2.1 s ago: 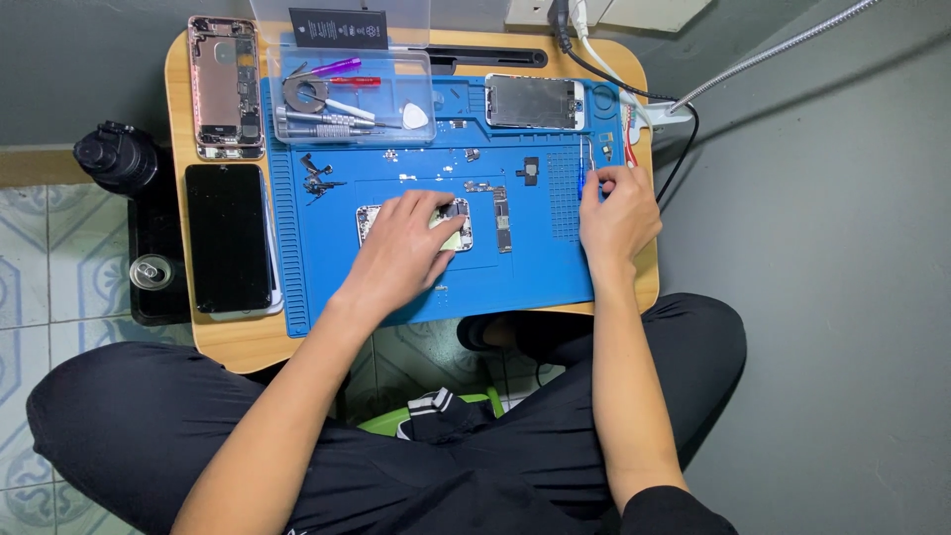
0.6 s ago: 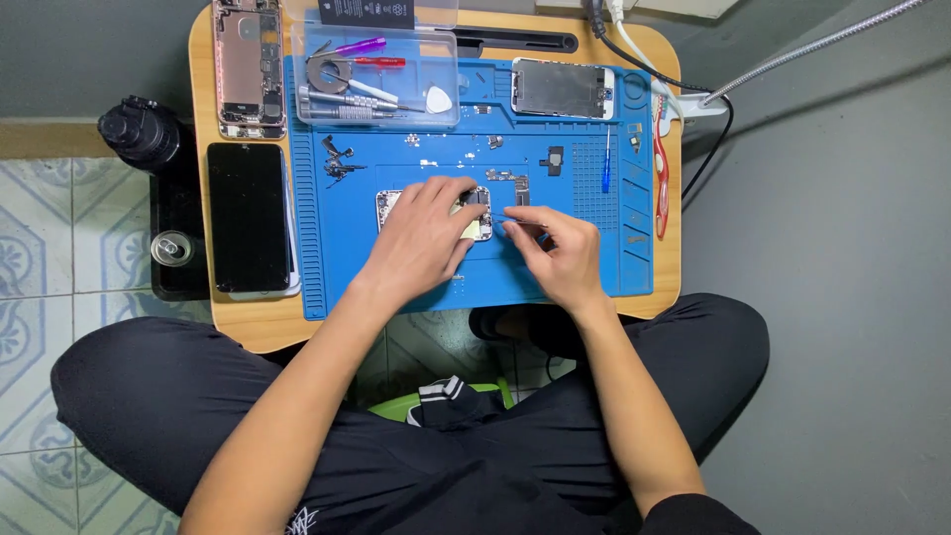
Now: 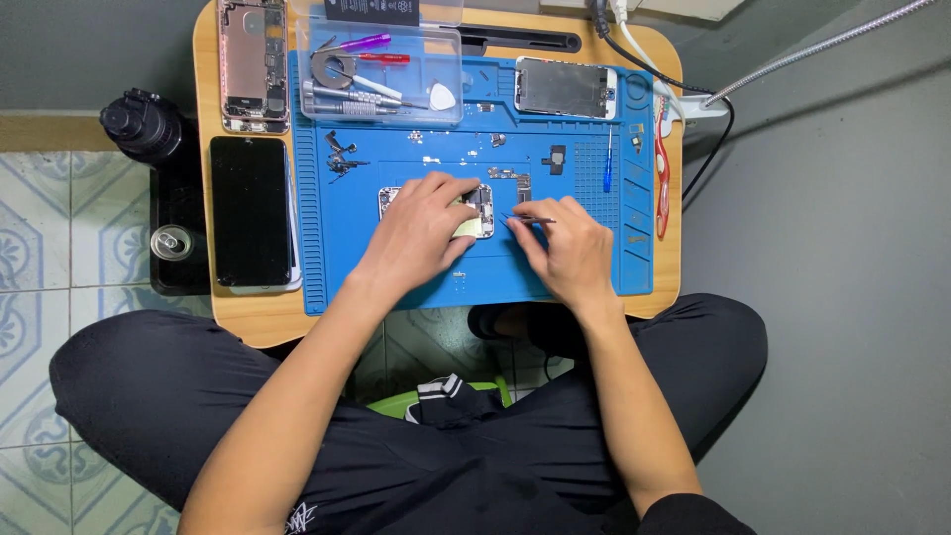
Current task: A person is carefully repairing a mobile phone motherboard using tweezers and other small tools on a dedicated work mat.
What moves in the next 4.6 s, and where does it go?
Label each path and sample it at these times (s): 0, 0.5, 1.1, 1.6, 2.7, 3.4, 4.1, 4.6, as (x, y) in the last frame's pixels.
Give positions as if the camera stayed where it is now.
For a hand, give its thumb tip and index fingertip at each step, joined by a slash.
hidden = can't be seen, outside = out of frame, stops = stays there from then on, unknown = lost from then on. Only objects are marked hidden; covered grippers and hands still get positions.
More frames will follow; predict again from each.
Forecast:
metal tweezers: (530, 220) (543, 221) (508, 251) (438, 284) (500, 259) (542, 220) (549, 241) (550, 239)
left hand: (467, 239)/(472, 215) (469, 236)/(472, 224) (465, 222)/(475, 207) (436, 167)/(439, 164) (450, 204)/(453, 202) (481, 222)/(475, 228) (478, 211)/(483, 211) (477, 212)/(486, 207)
right hand: (513, 217)/(516, 213) (517, 217)/(516, 216) (476, 253)/(471, 256) (422, 279)/(418, 275) (466, 248)/(462, 252) (517, 214)/(508, 221) (510, 226)/(510, 221) (512, 223)/(511, 222)

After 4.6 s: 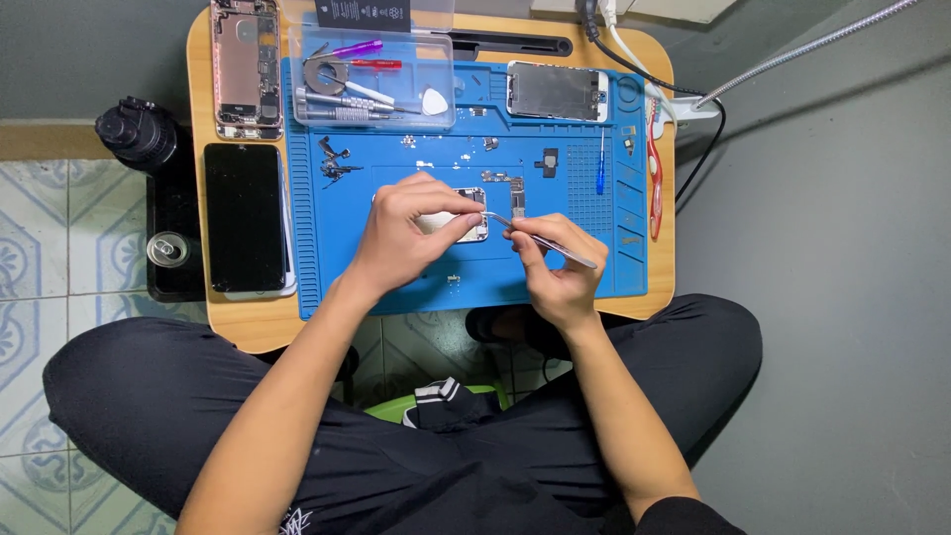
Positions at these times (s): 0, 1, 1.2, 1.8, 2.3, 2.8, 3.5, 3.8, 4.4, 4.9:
metal tweezers: (547, 242) (546, 237) (543, 240) (536, 251) (533, 244) (515, 236) stops
left hand: (473, 215)/(483, 210) (475, 214)/(487, 210) (472, 217)/(482, 205) (469, 220)/(478, 216) (468, 222)/(479, 218) (457, 243)/(462, 241) (455, 239)/(460, 236) (452, 239)/(463, 235) stops
right hand: (509, 227)/(508, 225) (511, 222)/(507, 220) (510, 223)/(508, 221) (501, 232)/(497, 234) (505, 229)/(501, 229) (496, 233)/(492, 237) stops

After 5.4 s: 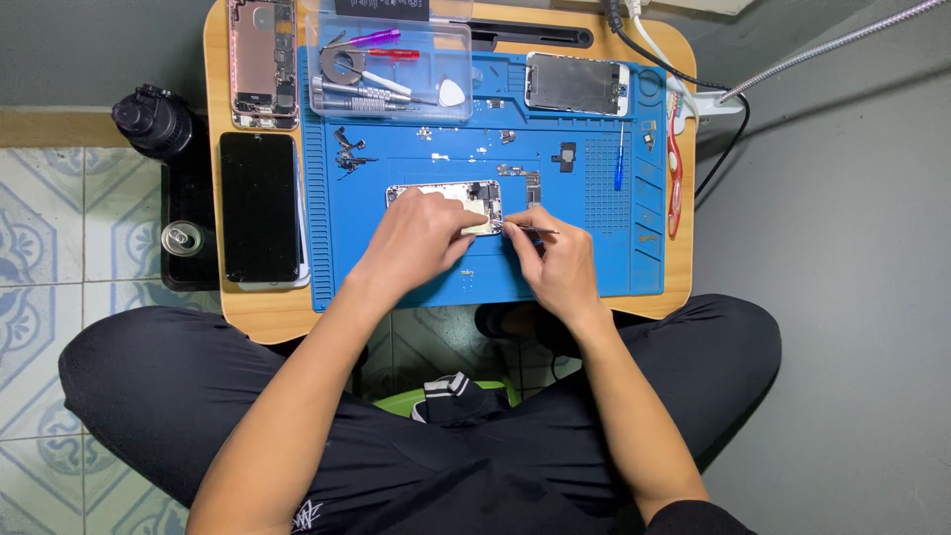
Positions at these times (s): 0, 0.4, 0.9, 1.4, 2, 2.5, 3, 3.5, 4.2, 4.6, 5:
metal tweezers: (529, 227) (531, 226) (533, 226) (536, 224) (527, 228) (537, 218) (540, 214) (529, 224) (517, 242) stops

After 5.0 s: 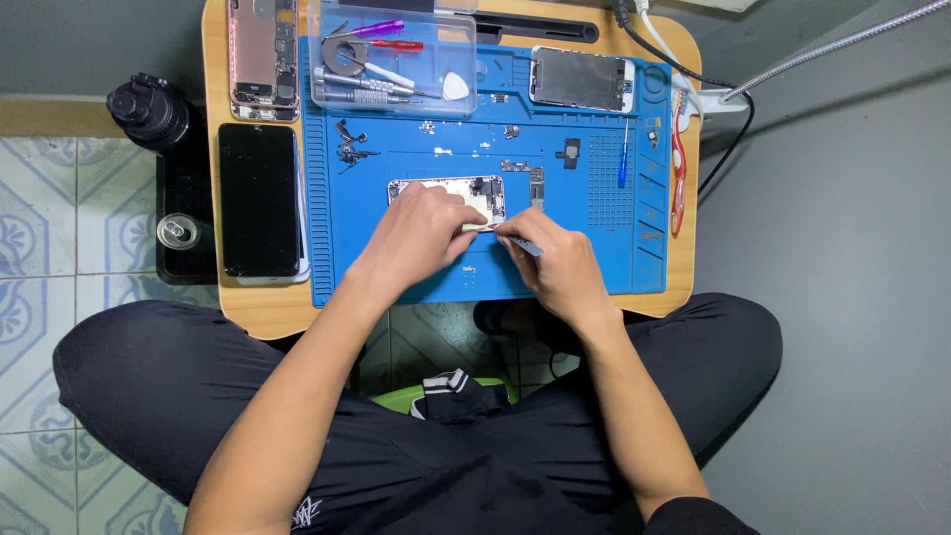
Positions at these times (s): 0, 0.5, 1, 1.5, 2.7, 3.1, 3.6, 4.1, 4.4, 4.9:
metal tweezers: (520, 241) (522, 238) (522, 238) (557, 235) (537, 239) stops
left hand: (468, 231)/(476, 225) (469, 231)/(477, 227) (467, 232)/(477, 228) (474, 232)/(478, 203) (472, 232)/(474, 212) (471, 232)/(475, 213) (472, 233)/(476, 211) (472, 234)/(476, 214) (472, 233)/(476, 213) (480, 228)/(482, 210)
right hand: (507, 235)/(496, 236) (508, 233)/(498, 232) (509, 231)/(498, 232) (526, 217)/(514, 213) (527, 232)/(520, 234) (523, 231)/(522, 233) (527, 232)/(521, 236) (526, 234)/(521, 236) (525, 234)/(520, 236) (532, 225)/(520, 231)

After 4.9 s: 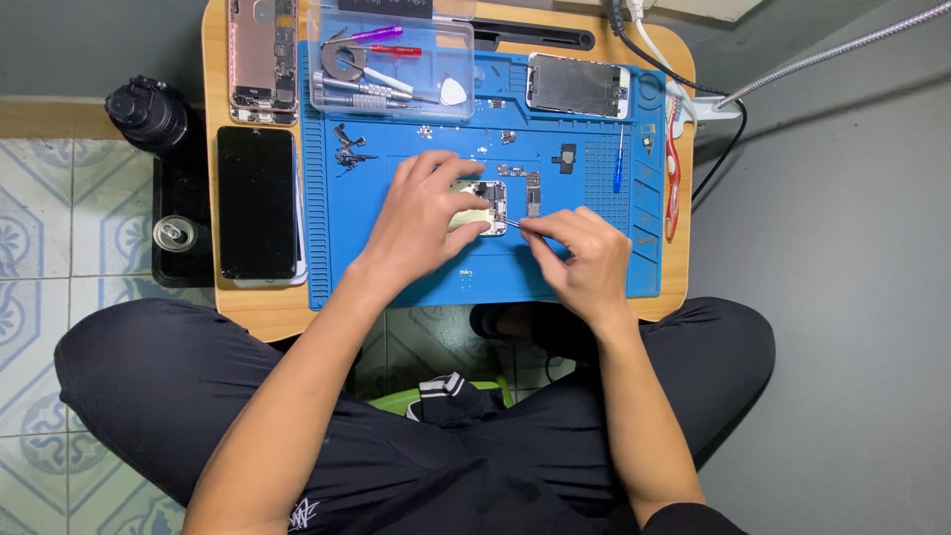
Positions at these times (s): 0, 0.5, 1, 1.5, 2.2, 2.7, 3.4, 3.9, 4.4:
metal tweezers: (535, 232) (531, 229) (628, 204) (624, 207) (642, 153) (634, 160) stops
blue-handled screwdriver: (618, 166) (618, 166) (618, 166) (618, 166) (618, 166) (626, 162) (640, 192) (603, 207) (595, 209)
left hand: (479, 228)/(481, 210) (486, 219)/(486, 216) (482, 207)/(483, 208) (482, 213)/(483, 213) (483, 213)/(490, 209) (483, 215)/(490, 212) (493, 215)/(498, 212) (500, 218)/(508, 215) (508, 217)/(517, 215)
right hand: (530, 225)/(519, 231) (527, 221)/(519, 223) (607, 193)/(613, 185) (611, 206)/(614, 200) (635, 153)/(640, 149) (619, 160)/(627, 168) (635, 174)/(639, 177) (587, 203)/(584, 197) (598, 205)/(586, 209)

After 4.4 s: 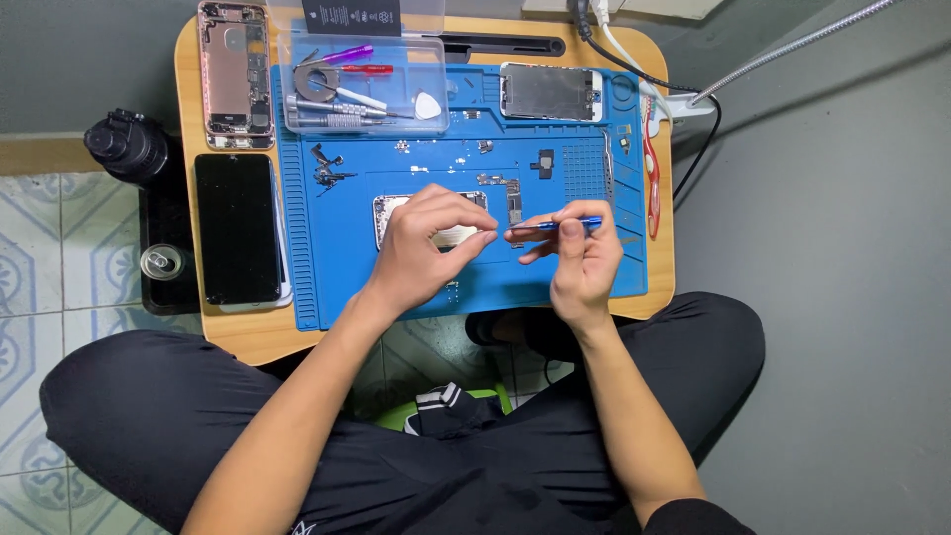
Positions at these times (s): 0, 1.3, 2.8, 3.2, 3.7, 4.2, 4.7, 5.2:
blue-handled screwdriver: (565, 223) (543, 230) (506, 231) (501, 233) (498, 234) (493, 228) (480, 224) (485, 225)
left hand: (487, 231)/(496, 228) (490, 236)/(497, 236) (465, 246)/(466, 241) stops
right hand: (573, 216)/(562, 220) (552, 223)/(539, 231) (494, 227)/(496, 233) (490, 231)/(491, 237) (488, 230)/(490, 236) (479, 222)/(481, 223) (489, 217)/(473, 203) (488, 216)/(484, 209)

